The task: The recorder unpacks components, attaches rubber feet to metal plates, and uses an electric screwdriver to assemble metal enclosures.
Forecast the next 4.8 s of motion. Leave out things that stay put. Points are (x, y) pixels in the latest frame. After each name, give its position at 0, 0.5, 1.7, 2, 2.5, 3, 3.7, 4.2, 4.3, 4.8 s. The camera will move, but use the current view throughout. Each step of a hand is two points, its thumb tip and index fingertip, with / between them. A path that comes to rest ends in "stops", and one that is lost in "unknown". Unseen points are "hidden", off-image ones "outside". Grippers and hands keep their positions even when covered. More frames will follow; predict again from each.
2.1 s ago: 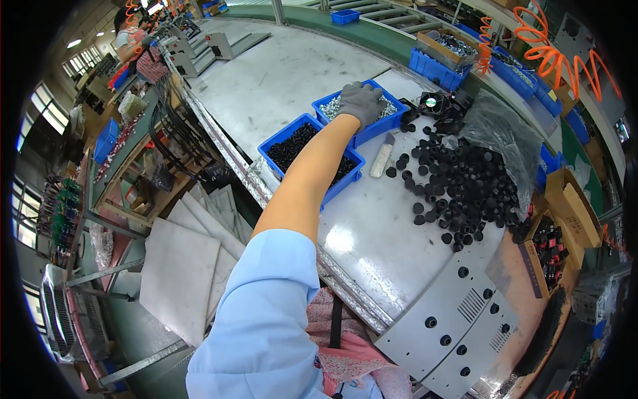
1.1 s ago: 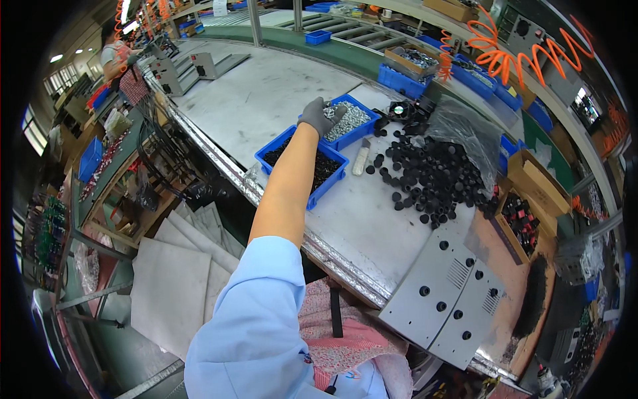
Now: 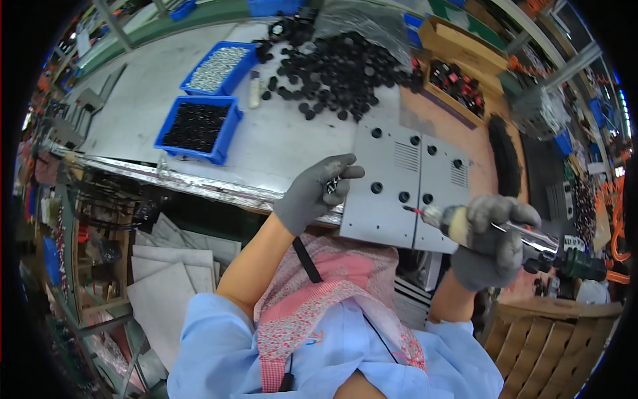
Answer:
pneumatic screwdriver: (513, 237) (481, 258) (488, 177) (453, 118) (427, 88) (423, 87) (509, 223) (505, 234) (505, 235) (510, 232)
handful of silver screws: (332, 185) hidden hidden hidden hidden hidden (369, 182) (385, 200) stops
left hand: (338, 161)/(350, 159) (365, 187)/(377, 193) (381, 143)/(372, 127) (375, 137)/(369, 125) (375, 135)/(370, 127) (375, 131)/(369, 123) (372, 159)/(384, 164) (391, 167)/(406, 189) (393, 166)/(407, 190) (403, 160)/(406, 190)
right hand: (512, 246)/(528, 206) (466, 289)/(483, 225) (475, 169)/(483, 136) (420, 101)/(429, 88) (394, 84)/(399, 75) (395, 82)/(402, 73) (492, 222)/(511, 185) (481, 235)/(499, 192) (482, 238)/(501, 195) (498, 245)/(520, 200)

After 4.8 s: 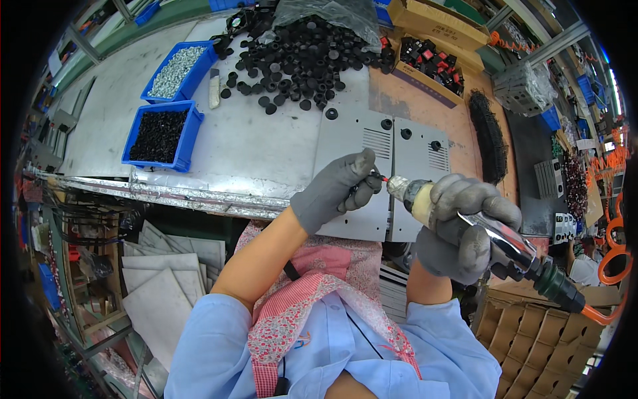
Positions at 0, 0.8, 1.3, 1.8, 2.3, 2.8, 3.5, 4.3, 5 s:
pneumatic screwdriver: (488, 237) (491, 146) (450, 102) (463, 113) (516, 236) (515, 241) (524, 230) (469, 107) (521, 214)
handful of silver screws: (354, 190) hidden hidden hidden (379, 145) (382, 186) hidden hidden (370, 116)
left hand: (367, 150)/(374, 181) (385, 124)/(381, 115) (389, 135)/(386, 128) (390, 131)/(386, 124) (377, 124)/(391, 130) (395, 156)/(404, 178) (406, 143)/(398, 126) (402, 138)/(400, 130) (371, 90)/(383, 101)
right hand: (475, 250)/(501, 200) (466, 119)/(473, 105) (414, 91)/(423, 84) (428, 98)/(441, 82) (501, 237)/(526, 198) (495, 239)/(526, 198) (519, 230)/(539, 196) (441, 96)/(448, 89) (502, 203)/(513, 168)

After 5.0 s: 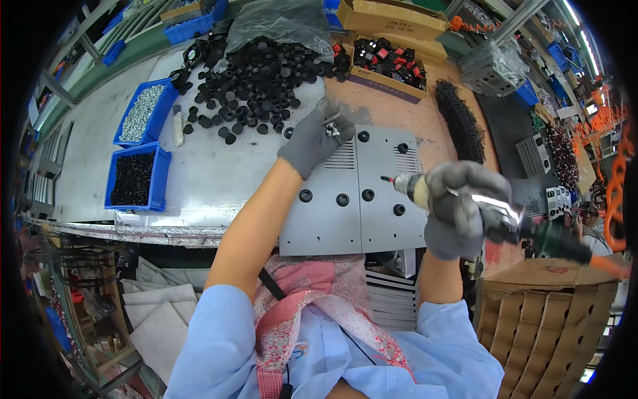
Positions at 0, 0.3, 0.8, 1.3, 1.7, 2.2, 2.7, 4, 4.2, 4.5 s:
pneumatic screwdriver: (490, 214) (494, 251) (490, 262) (488, 259) (507, 246) (502, 174) (469, 124) (489, 274) (488, 276) (487, 279)
handful of silver screws: (331, 129) (354, 170) (357, 208) hidden hidden hidden hidden (361, 223) (363, 226) hidden
left hand: (328, 102)/(343, 111) (350, 148)/(364, 154) (372, 180)/(380, 189) (375, 176)/(382, 196) (409, 163)/(402, 173) (410, 148)/(406, 141) (412, 149)/(407, 144) (372, 197)/(381, 204) (377, 200)/(382, 210) (383, 201)/(386, 210)
right hand: (467, 206)/(476, 165) (476, 253)/(500, 212) (473, 270)/(494, 225) (474, 268)/(489, 221) (495, 242)/(515, 208) (479, 146)/(485, 135) (443, 111)/(449, 108) (473, 278)/(497, 237) (467, 281)/(487, 243) (470, 287)/(484, 254)

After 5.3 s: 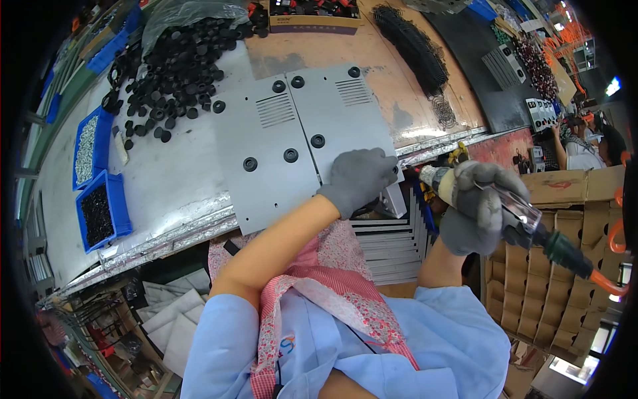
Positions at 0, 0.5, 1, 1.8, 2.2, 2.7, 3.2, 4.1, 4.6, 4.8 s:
pneumatic screwdriver: (503, 210) (478, 189) (492, 184) (462, 257) (454, 267) (475, 244) (436, 214) (450, 217) (423, 200) (416, 202)
black rubber foot: (318, 141) (318, 141) (318, 141) (318, 141) (318, 141) (320, 140) (340, 193) stops
left hand: (390, 175)/(389, 163) (393, 184)/(395, 167) (396, 170)/(395, 157) (319, 167)/(339, 181) (316, 166)/(332, 192) (325, 151)/(318, 134) (343, 201)/(337, 187) (345, 197)/(340, 181) stops
right hand: (491, 211)/(506, 172) (452, 176)/(462, 150) (475, 165)/(482, 140) (445, 260)/(467, 206) (432, 275)/(453, 214) (473, 258)/(497, 198) (406, 215)/(415, 169) (419, 212)/(431, 169) (372, 189)/(385, 160) (370, 195)/(379, 165)

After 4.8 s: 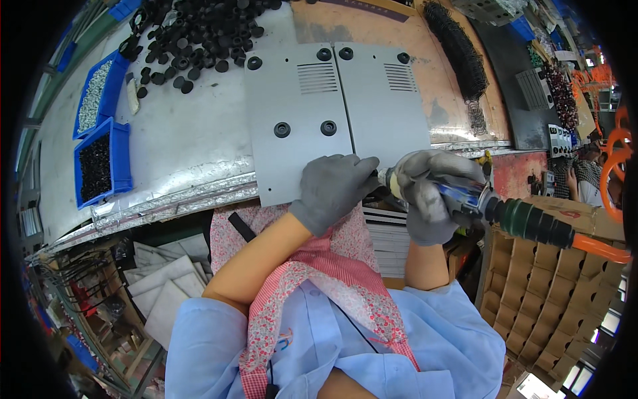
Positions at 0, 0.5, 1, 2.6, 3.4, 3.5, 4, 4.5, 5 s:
pneumatic screwdriver: (464, 200) (510, 228) (504, 250) (492, 270) (452, 204) (454, 201) (461, 210) (485, 264) (482, 265)
handful of silver screws: hidden hidden (344, 175) hidden hidden hidden hidden (315, 159) (321, 176)
black rubber foot: (328, 128) (328, 128) (328, 128) (328, 128) (347, 178) (348, 178) (343, 176) hidden hidden
left hand: (371, 183)/(373, 165) (367, 159)/(363, 145) (336, 150)/(358, 152) (342, 164)/(361, 166) (348, 188)/(348, 167) (348, 189)/(348, 168) (348, 179)/(344, 159) (305, 139)/(333, 139) (321, 158)/(348, 157)
right hand: (419, 184)/(434, 156) (494, 237)/(509, 186) (482, 284)/(508, 205) (487, 296)/(502, 233) (418, 204)/(431, 163) (408, 198)/(421, 160) (418, 204)/(430, 161) (458, 275)/(482, 212) (452, 280)/(480, 217)

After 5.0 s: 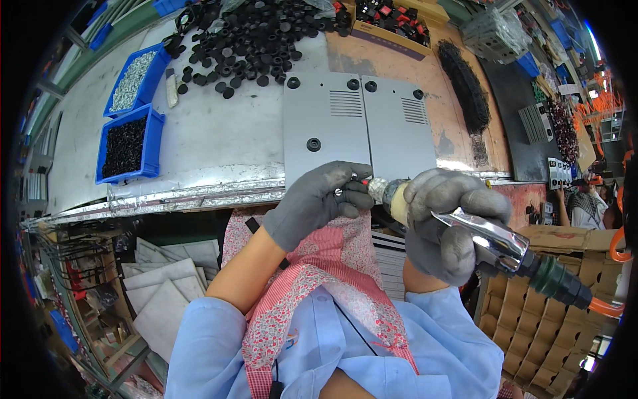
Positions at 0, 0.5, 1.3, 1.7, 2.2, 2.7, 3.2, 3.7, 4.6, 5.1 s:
pneumatic screwdriver: (478, 235) (473, 246) (472, 248) (472, 248) (483, 237) (404, 228) (361, 198) (362, 174) (386, 190) (347, 208)
handful of silver screws: (344, 187) (342, 188) (340, 191) (330, 195) hidden hidden hidden hidden hidden hidden
black rubber foot: (313, 145) (313, 145) (313, 145) (313, 145) (313, 145) (293, 197) (297, 196) (326, 195) (406, 191) (406, 191)
left hand: (346, 170)/(368, 173) (347, 174)/(366, 166) (344, 172)/(361, 161) (337, 174)/(356, 171) (313, 147)/(309, 131) (303, 202)/(298, 188) (309, 205)/(301, 187) (309, 202)/(305, 185) (299, 128)/(340, 155) (315, 143)/(333, 161)
right hand: (457, 248)/(475, 200) (451, 255)/(469, 205) (457, 271)/(482, 214) (461, 268)/(489, 212) (481, 255)/(512, 200) (379, 240)/(387, 190) (304, 204)/(307, 174) (295, 193)/(303, 162) (368, 207)/(367, 183) (343, 239)/(362, 195)

